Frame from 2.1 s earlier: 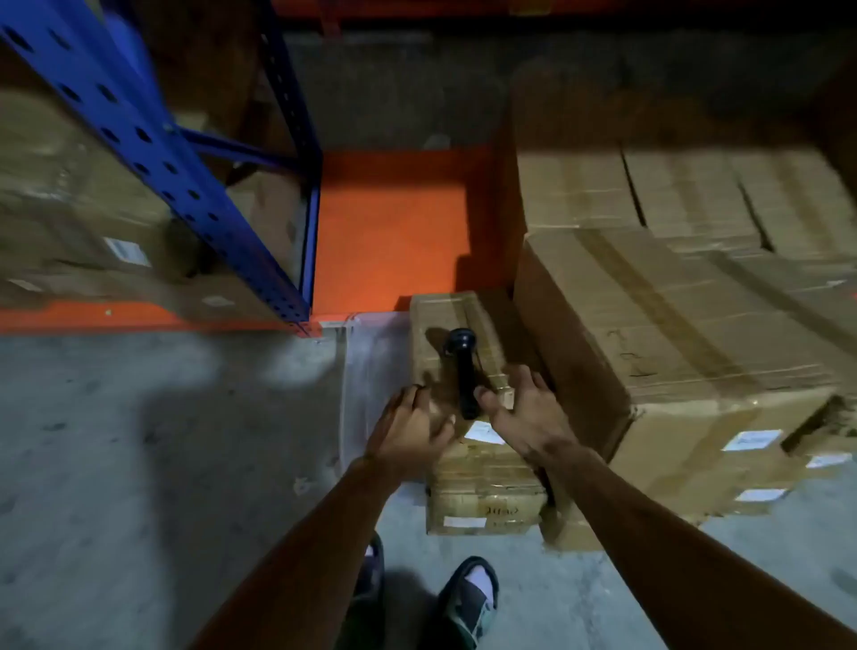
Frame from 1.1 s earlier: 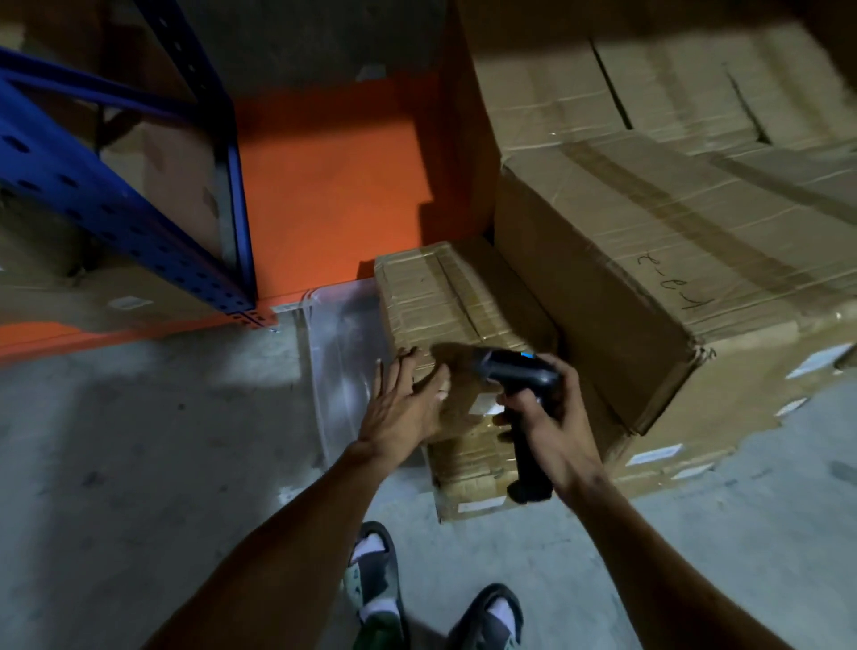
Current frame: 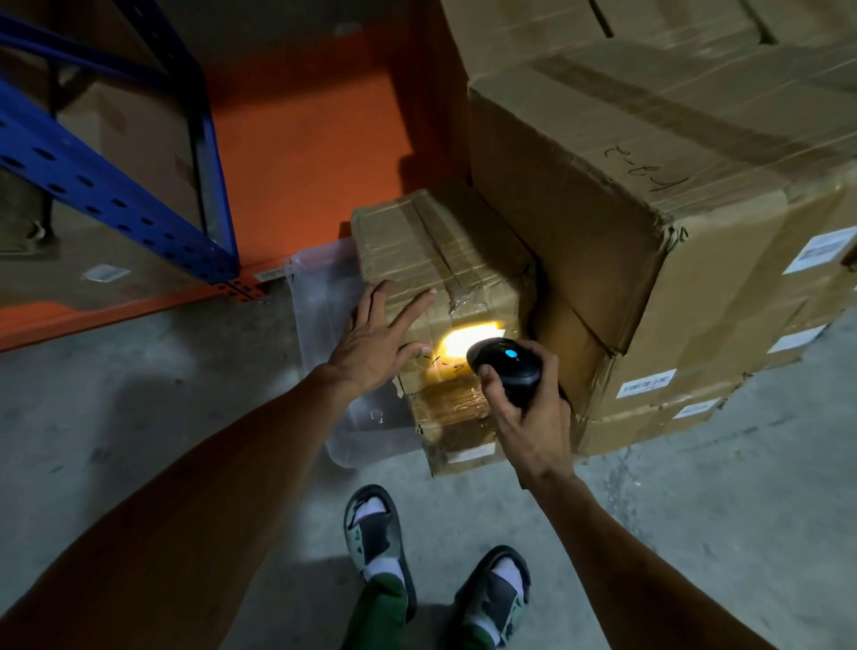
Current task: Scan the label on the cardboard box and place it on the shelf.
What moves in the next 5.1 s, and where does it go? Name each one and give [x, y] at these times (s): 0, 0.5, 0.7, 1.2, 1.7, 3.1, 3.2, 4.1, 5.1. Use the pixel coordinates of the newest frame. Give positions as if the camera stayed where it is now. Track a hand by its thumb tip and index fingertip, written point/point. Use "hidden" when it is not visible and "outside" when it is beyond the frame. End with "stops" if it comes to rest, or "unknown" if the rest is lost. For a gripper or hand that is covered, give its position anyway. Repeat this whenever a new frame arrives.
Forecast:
black handheld barcode scanner: [512, 375] [512, 376] [518, 377] [508, 366] [493, 351] hidden hidden hidden hidden
small worn cardboard box with white label: [445, 281] [445, 281] [439, 280] [389, 302] [385, 299] [376, 283] [365, 273] hidden hidden
left hand: [428, 343]/[426, 287] [445, 351]/[440, 273] [439, 348]/[441, 273] [332, 372]/[349, 307] [338, 371]/[349, 304] [316, 287]/[294, 254] [293, 274]/[268, 240] unknown
right hand: [483, 375]/[516, 342] [480, 380]/[517, 344] [487, 387]/[524, 345] [489, 365]/[521, 341] [464, 344]/[512, 313] [394, 276]/[418, 234] [390, 266]/[414, 213] unknown

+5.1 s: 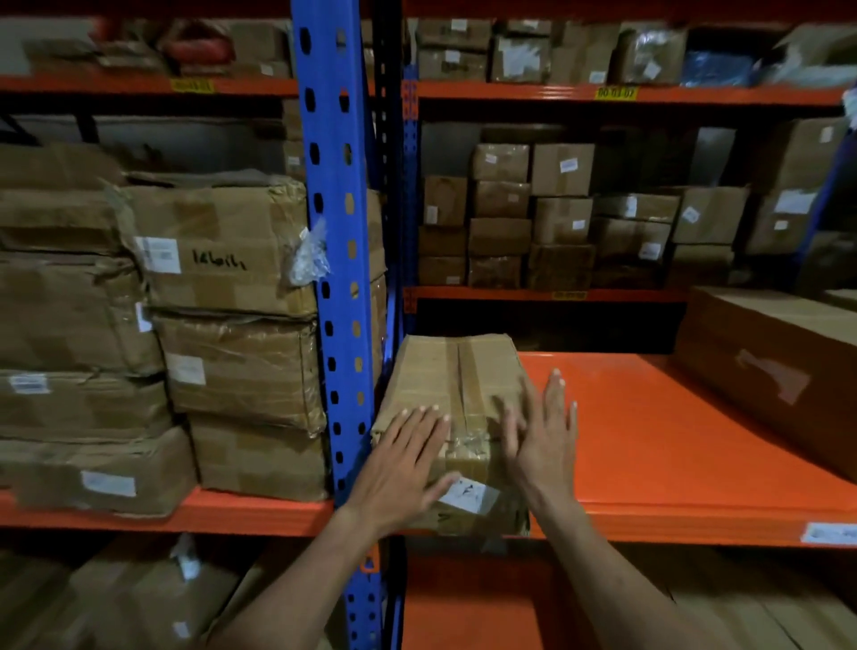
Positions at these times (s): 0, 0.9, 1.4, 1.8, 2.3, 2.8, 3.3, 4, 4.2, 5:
small worn cardboard box with white label: [453, 429] [449, 403] [442, 410] [442, 410] hidden hidden hidden hidden hidden hidden
left hand: [460, 468]/[445, 413] [437, 432]/[428, 390] [458, 569]/[441, 513] outside outside outside outside outside outside outside
right hand: [505, 408]/[523, 375] [469, 429]/[469, 398] [507, 545]/[516, 497] outside outside outside outside outside outside outside

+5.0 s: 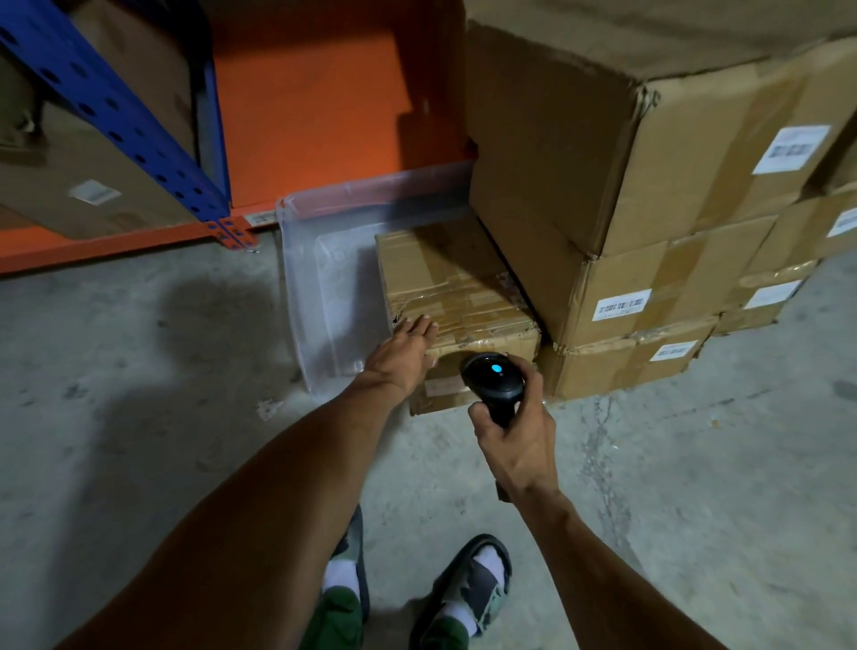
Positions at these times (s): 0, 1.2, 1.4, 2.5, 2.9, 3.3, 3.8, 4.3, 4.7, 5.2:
black handheld barcode scanner: [498, 389] [693, 20] [689, 18] [686, 28] stops
small cardboard box marked 7480: [453, 308] [453, 308] [453, 308] [439, 315] [427, 316] [413, 325] [347, 264] hidden hidden hidden
left hand: [432, 354]/[433, 316] [431, 336]/[431, 316] [432, 340]/[427, 314] [410, 356]/[412, 323] [408, 358]/[387, 307] [392, 335]/[373, 299] [270, 251]/[239, 189] unknown
right hand: [475, 409]/[503, 358] [646, 5]/outside [649, 6]/outside [463, 324]/[494, 297] [432, 340]/[461, 298] [418, 339]/[453, 289] [316, 257]/[444, 172] unknown

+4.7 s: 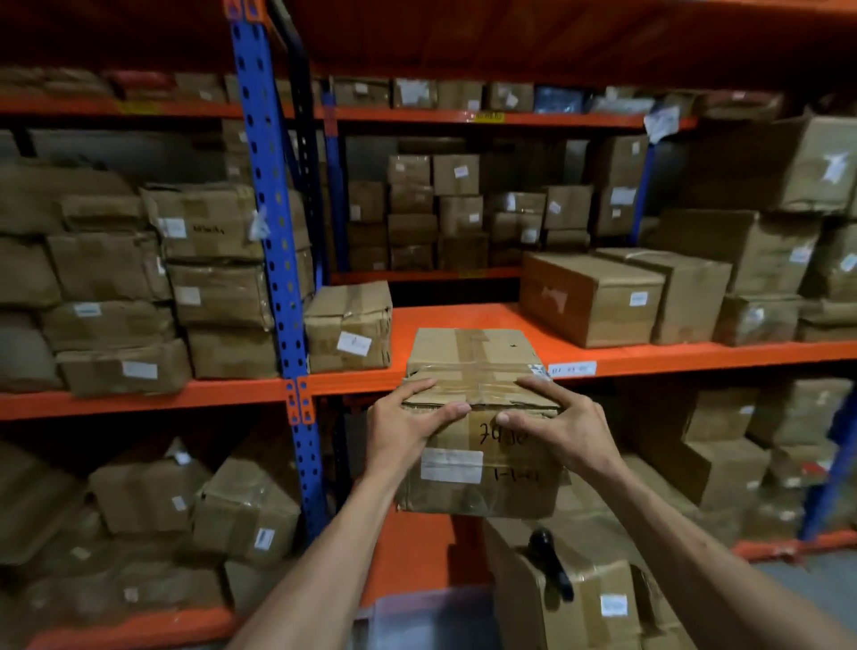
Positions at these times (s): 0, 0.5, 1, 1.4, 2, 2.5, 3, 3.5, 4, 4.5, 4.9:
black handheld barcode scanner: [549, 563] [549, 563] [549, 563] [549, 563] [549, 563] [549, 563] [549, 563] [549, 563] [549, 563] [553, 552] [601, 560]
small cardboard box marked 7480: [478, 422] [451, 309] [429, 261] [395, 234] [349, 266] [346, 266] [343, 262] [349, 268] hidden hidden hidden
left hand: [469, 408]/[442, 384] [444, 300]/[425, 287] [414, 240]/[398, 237] [385, 213]/[370, 210] [333, 247]/[329, 243] [330, 244]/[326, 242] [339, 268]/[323, 245] [438, 434]/[423, 436] [537, 545]/[518, 530] [539, 583]/[536, 561] [567, 578]/[556, 550]
right hand: [501, 421]/[514, 380] [467, 308]/[482, 287] [435, 240]/[447, 228] [405, 215]/[416, 206] [356, 247]/[367, 230] [355, 253]/[370, 241] [362, 264]/[373, 240] [480, 403]/[496, 398] [553, 517]/[569, 514] [542, 540]/[554, 535] [596, 552]/[605, 541]

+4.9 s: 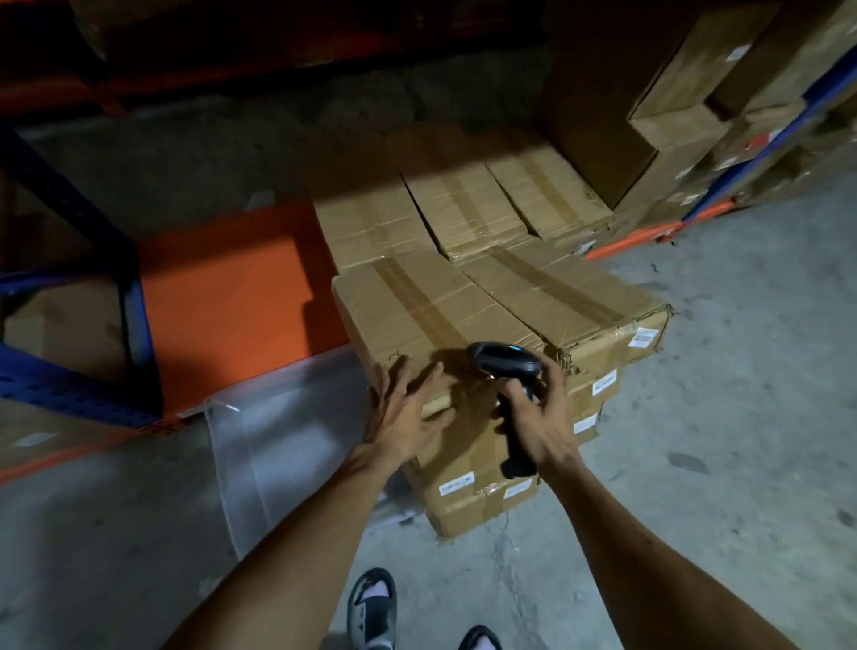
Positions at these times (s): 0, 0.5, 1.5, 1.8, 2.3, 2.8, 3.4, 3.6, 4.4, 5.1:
black handheld barcode scanner: [513, 395] [571, 440] [576, 451] [559, 454] [515, 428] [480, 409] [491, 430] stops
long taped cardboard box with barcode label: [435, 342] [435, 342] [437, 353] [425, 360] [383, 370] [383, 370] [379, 372] [383, 373] [358, 398] [433, 374]
left hand: [454, 411]/[438, 363] [469, 415]/[441, 357] [466, 420]/[443, 360] [444, 427]/[420, 365] [354, 458]/[348, 392] [352, 459]/[349, 395] [343, 416]/[328, 389] [337, 410]/[315, 386] [294, 411]/[274, 387] [336, 461]/[261, 379]
right hand: [505, 383]/[521, 356] [543, 426]/[568, 402] [543, 447]/[573, 417] [530, 452]/[559, 421] [500, 426]/[521, 392] [469, 421]/[502, 379] [398, 394]/[421, 362] [399, 395]/[419, 364] [390, 406]/[403, 368] [665, 496]/[655, 354]

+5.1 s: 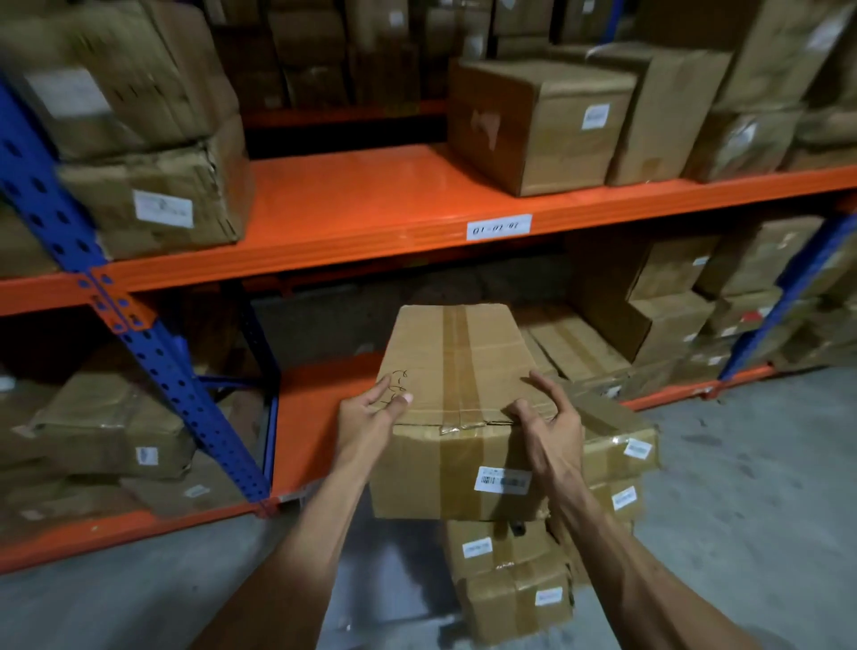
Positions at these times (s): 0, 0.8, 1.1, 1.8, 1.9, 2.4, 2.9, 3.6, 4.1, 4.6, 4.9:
black handheld barcode scanner: [518, 528] [518, 528] [518, 528] [518, 528] [518, 528] [518, 528] [518, 528] [518, 528] [505, 486] [513, 502] [527, 548]
long taped cardboard box with barcode label: [458, 409] [454, 107] [342, 126] [308, 173] [308, 169] [310, 165] [303, 178] [303, 178] hidden hidden hidden
left hand: [413, 397]/[390, 376] [350, 5]/outside [248, 57]/[248, 49] [252, 139]/[249, 137] [257, 134]/[253, 131] [261, 133]/[259, 132] [288, 198]/[242, 181] [446, 425]/[422, 426] [478, 502]/[461, 493] [474, 513]/[466, 501] [472, 513]/[466, 497]
right hand: [513, 403]/[524, 370] [592, 19]/outside [398, 61]/[412, 36] [340, 141]/[345, 128] [341, 139]/[346, 125] [340, 136]/[347, 122] [350, 158]/[371, 144] [496, 411]/[514, 407] [490, 479]/[506, 452] [501, 489]/[514, 468] [515, 541]/[520, 510]

